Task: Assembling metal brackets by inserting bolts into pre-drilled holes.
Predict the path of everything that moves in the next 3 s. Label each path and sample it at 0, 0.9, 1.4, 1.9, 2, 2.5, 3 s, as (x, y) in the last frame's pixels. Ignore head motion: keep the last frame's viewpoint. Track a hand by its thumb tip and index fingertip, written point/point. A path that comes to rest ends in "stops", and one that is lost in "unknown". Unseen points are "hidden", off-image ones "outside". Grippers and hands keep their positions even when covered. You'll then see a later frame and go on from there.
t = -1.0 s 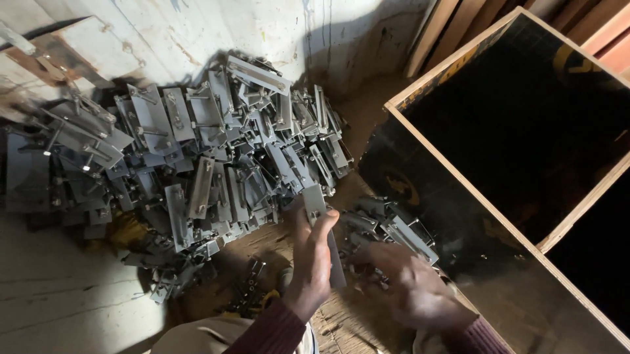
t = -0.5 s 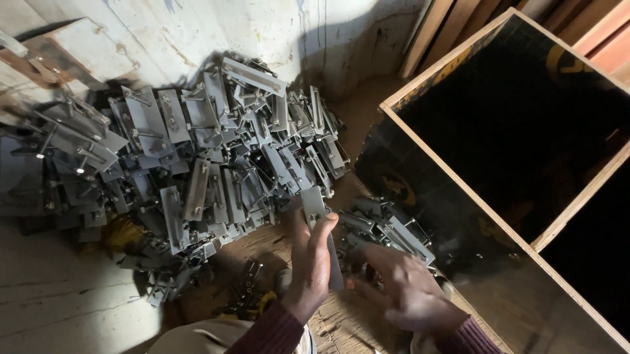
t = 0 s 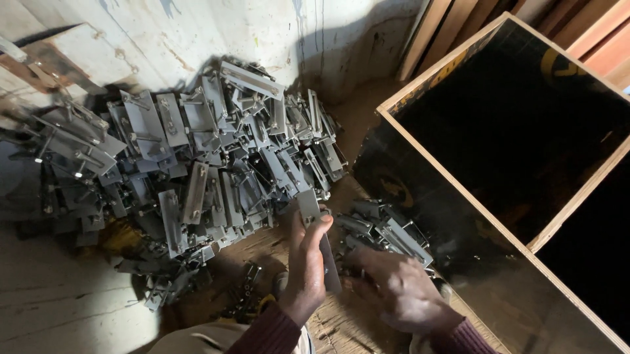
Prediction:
gray metal angle bracket with bolts: (320, 241) (324, 241) (336, 249) (350, 254) (345, 250) (345, 254) (380, 227)
left hand: (328, 220)/(325, 210) (334, 222)/(330, 209) (318, 224)/(353, 219) (350, 239)/(360, 218) (340, 224)/(345, 221) (333, 225)/(333, 220) (314, 216)/(315, 211)
right hand: (352, 279)/(351, 271) (346, 273)/(352, 283) (378, 234)/(356, 247) (369, 244)/(330, 238) (362, 256)/(326, 247) (364, 250)/(350, 237) (374, 241)/(383, 209)

